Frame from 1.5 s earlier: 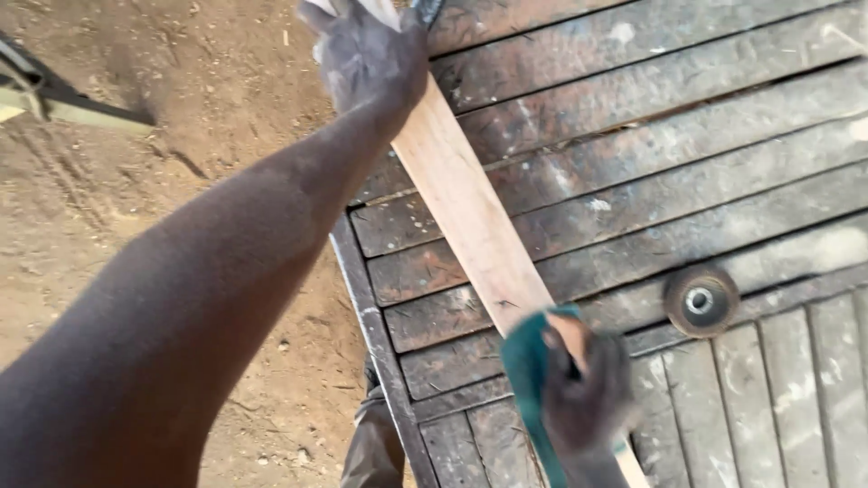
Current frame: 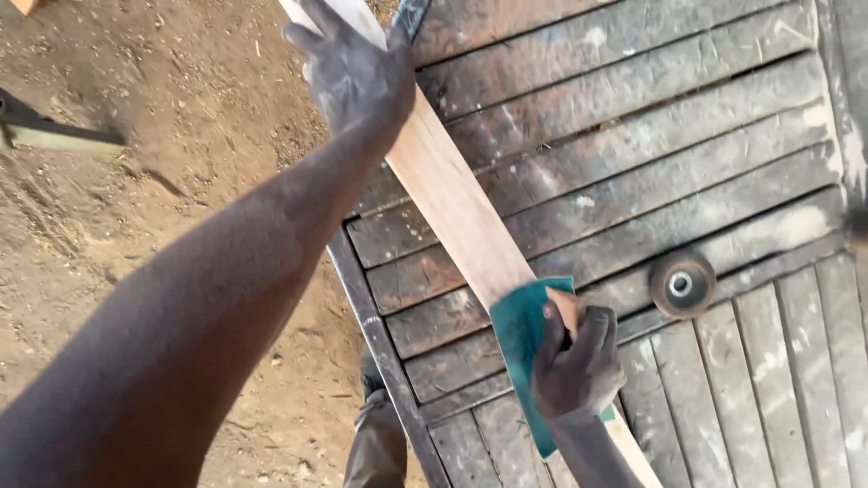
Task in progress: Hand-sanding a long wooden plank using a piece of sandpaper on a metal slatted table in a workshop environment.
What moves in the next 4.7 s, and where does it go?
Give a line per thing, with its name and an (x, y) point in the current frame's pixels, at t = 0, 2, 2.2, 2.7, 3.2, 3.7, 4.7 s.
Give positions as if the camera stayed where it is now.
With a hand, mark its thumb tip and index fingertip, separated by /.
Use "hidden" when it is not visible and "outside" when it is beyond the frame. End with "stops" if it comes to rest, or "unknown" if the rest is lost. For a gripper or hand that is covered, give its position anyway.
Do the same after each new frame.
long pale wooden plank: (491, 264) (502, 293) (443, 182) (494, 294) (589, 405) (575, 390) (563, 379)
teal sandpaper sheet: (526, 350) (574, 411) (475, 252) (571, 413) outside outside outside
small wooden sanding block: (566, 312) (614, 375) (496, 189) (612, 367) outside outside outside
left hand: (394, 24)/outside (368, 32)/(365, 49) (379, 30)/(341, 31) (407, 31)/(351, 21) (643, 357)/(638, 263) (637, 330)/(610, 269) (592, 308)/(586, 269)
right hand: (540, 288)/(563, 300) (601, 370)/(605, 354) (505, 227)/(517, 207) (596, 363)/(605, 349) outside outside outside

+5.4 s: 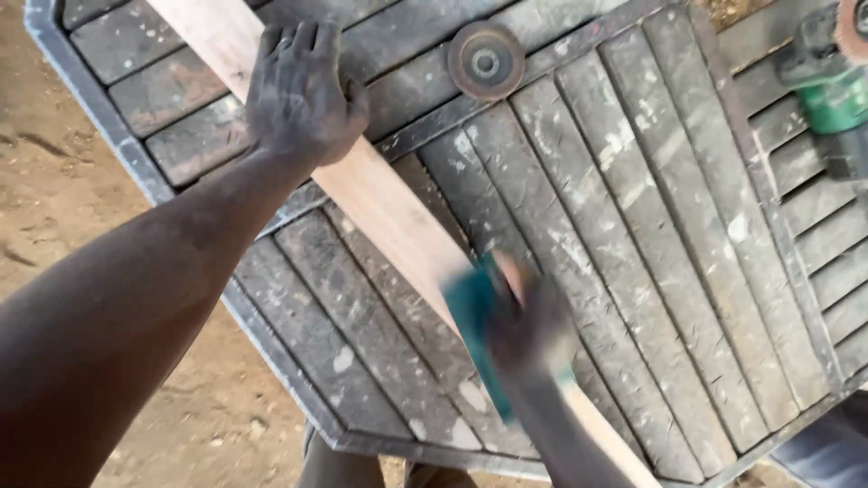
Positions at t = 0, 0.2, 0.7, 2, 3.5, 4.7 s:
long pale wooden plank: (359, 183) (350, 176) (341, 165) (264, 80) (372, 163) (284, 80)
teal sandpaper sheet: (481, 329) (422, 248) (404, 237) (386, 220) (441, 294) (391, 211)
small wooden sanding block: (511, 278) (439, 193) (417, 172) (399, 150) (471, 249) (411, 159)
left hand: (361, 77)/(333, 21) (354, 74)/(328, 19) (355, 89)/(340, 49) (367, 79)/(343, 50) (408, 61)/(380, 85) (384, 54)/(392, 39)
right hand: (494, 275)/(501, 254) (433, 207)/(462, 191) (408, 199)/(439, 187) (386, 161)/(426, 157) (467, 264)/(485, 265) (406, 169)/(435, 166)

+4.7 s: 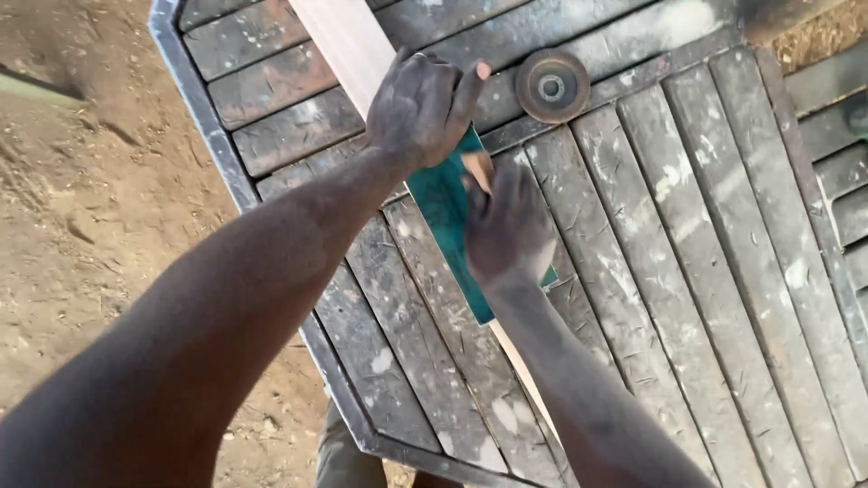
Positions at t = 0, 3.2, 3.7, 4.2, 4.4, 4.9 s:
long pale wooden plank: (373, 88) hidden (432, 181) stops
teal sandpaper sheet: (452, 220) (590, 419) (582, 412) (549, 382) (534, 365) (555, 415)
small wooden sanding block: (477, 172) (644, 379) (634, 385) (590, 351) (575, 325) (602, 397)
right hand: (473, 180)/(499, 181) (607, 372)/(617, 382) (596, 368)/(617, 368) (569, 337)/(585, 320) (560, 323)/(577, 337) (570, 377)/(604, 382)

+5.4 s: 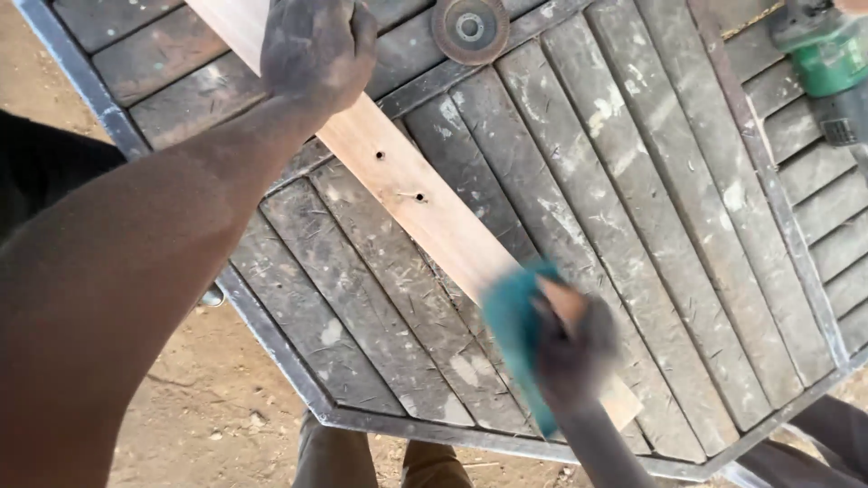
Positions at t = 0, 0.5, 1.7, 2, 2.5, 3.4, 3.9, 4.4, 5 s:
teal sandpaper sheet: (518, 339) (585, 382) (598, 314) (622, 279) (591, 344) (559, 309) (537, 287) (522, 273) (541, 282)
small wooden sanding block: (563, 304) (634, 341) (609, 228) stops
left hand: (367, 6)/outside (371, 6)/(348, 41) (374, 4)/(347, 44) (369, 5)/(346, 30) (372, 10)/(348, 29) (377, 20)/(355, 53) (376, 21)/(350, 28) (377, 15)/(353, 43) (371, 13)/outside
right hand: (539, 295)/(568, 291) (614, 336)/(627, 354) (600, 272)/(591, 258) (616, 268)/(616, 250) (571, 346)/(597, 332) (536, 295)/(569, 302) (519, 283)/(564, 290) (511, 277)/(550, 282) (527, 288)/(560, 285)

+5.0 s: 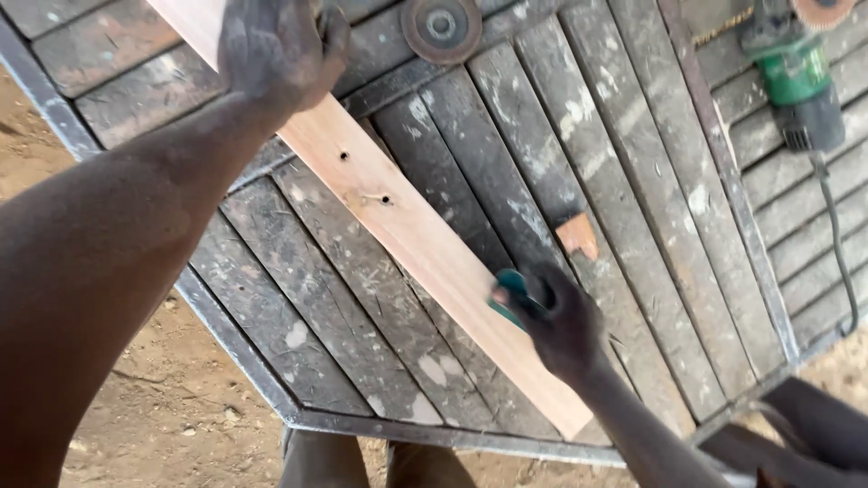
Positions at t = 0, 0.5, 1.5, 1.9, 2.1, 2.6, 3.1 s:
teal sandpaper sheet: (510, 296) (521, 340) (475, 278) (448, 242) (497, 292) (479, 287) (460, 270)
right hand: (495, 302)/(529, 298) (503, 326)/(524, 324) (450, 272)/(486, 275) (441, 246)/(464, 234) (477, 279)/(499, 278) (463, 270)/(491, 273) (437, 253)/(468, 254)

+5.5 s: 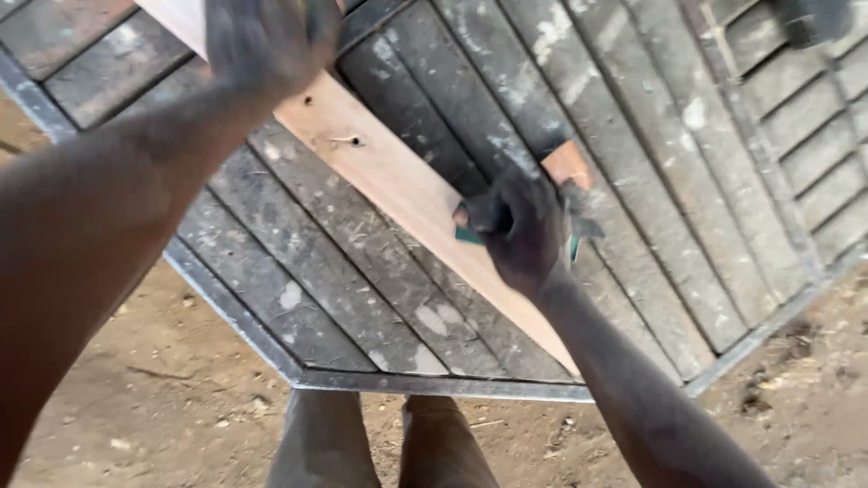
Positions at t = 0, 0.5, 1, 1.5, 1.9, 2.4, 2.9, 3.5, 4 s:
long pale wooden plank: (319, 108) (354, 147) (357, 147) (356, 148) (351, 142) (400, 144) (380, 159) (383, 245) (400, 269)
teal sandpaper sheet: (477, 228) (444, 230) (482, 260) (603, 345) (601, 357) (611, 347) (598, 376) (498, 414) (494, 404)
left hand: outside (397, 54)/outside (397, 56)/(342, 14) (384, 57)/(347, 49) (387, 51)/(338, 36) (597, 191)/(533, 138) (569, 229)/(536, 155) (516, 306)/(489, 232) (514, 297)/(488, 233)
right hand: (458, 214)/(496, 207) (430, 236)/(434, 207) (457, 258)/(476, 243) (603, 330)/(619, 344) (610, 318)/(610, 346) (621, 305)/(626, 308) (602, 338)/(611, 342) (492, 410)/(513, 397) (488, 396)/(509, 386)

